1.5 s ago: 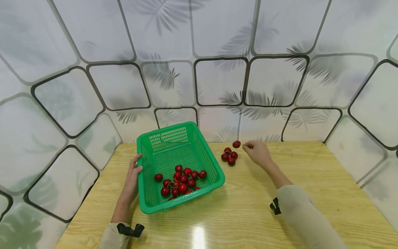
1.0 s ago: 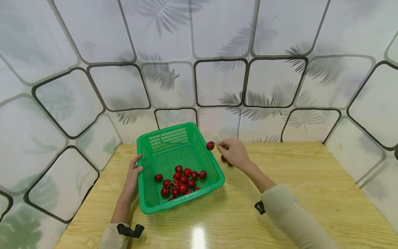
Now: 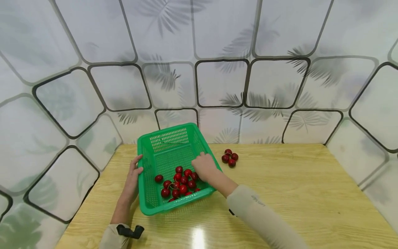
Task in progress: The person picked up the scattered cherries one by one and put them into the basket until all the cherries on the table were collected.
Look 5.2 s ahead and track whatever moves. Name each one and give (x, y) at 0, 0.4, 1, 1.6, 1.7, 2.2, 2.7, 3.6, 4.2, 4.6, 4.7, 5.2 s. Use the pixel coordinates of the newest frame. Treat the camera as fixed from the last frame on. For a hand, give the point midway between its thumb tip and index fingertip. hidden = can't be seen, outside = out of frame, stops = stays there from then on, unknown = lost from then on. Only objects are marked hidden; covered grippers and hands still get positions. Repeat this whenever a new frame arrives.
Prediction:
dark red cherry: (234, 157) (234, 157) (234, 157) hidden hidden hidden hidden hidden hidden (222, 145) (217, 146) (196, 159)
right hand: (199, 170) (198, 172) (195, 168) (216, 142) (222, 144) (227, 152) (230, 152) (238, 160) (239, 150) (224, 139) (219, 138) (197, 149)

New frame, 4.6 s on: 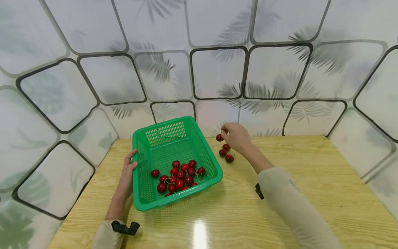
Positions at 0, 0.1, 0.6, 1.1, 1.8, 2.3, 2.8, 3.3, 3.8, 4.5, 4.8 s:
dark red cherry: (220, 138) (214, 139) (192, 153) (172, 174) hidden hidden hidden hidden hidden hidden hidden
right hand: (221, 132) (216, 131) (193, 143) (173, 166) (173, 180) (176, 172) (173, 178) (174, 182) (174, 175) (224, 132) (235, 141)

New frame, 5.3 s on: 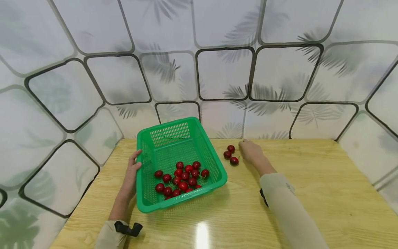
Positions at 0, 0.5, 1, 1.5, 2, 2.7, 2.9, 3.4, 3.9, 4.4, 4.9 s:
dark red cherry: (231, 149) (232, 150) (232, 142) (211, 141) (199, 156) hidden hidden hidden (201, 165) stops
right hand: (241, 149) (244, 150) (240, 136) (217, 133) (200, 151) (198, 161) (198, 161) (200, 159) (201, 148) (206, 141) (235, 141)

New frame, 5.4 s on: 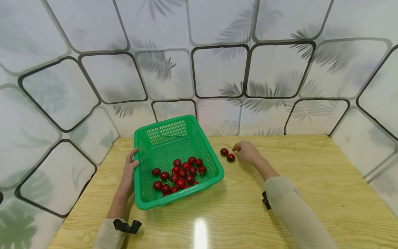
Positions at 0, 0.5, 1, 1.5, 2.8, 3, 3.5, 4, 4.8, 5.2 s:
dark red cherry: (231, 158) (231, 158) (229, 158) (229, 156) (192, 169) (190, 170) hidden hidden hidden (193, 168)
right hand: (236, 152) (236, 155) (235, 156) (236, 154) (192, 166) (196, 167) (194, 169) (191, 172) (187, 164) (197, 143)

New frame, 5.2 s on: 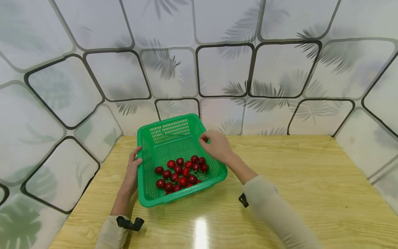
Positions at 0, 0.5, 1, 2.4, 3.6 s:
dark red cherry: (227, 151) (227, 151) (227, 151) (191, 152) hidden
right hand: (201, 141) (234, 144) (232, 148) (202, 152) unknown

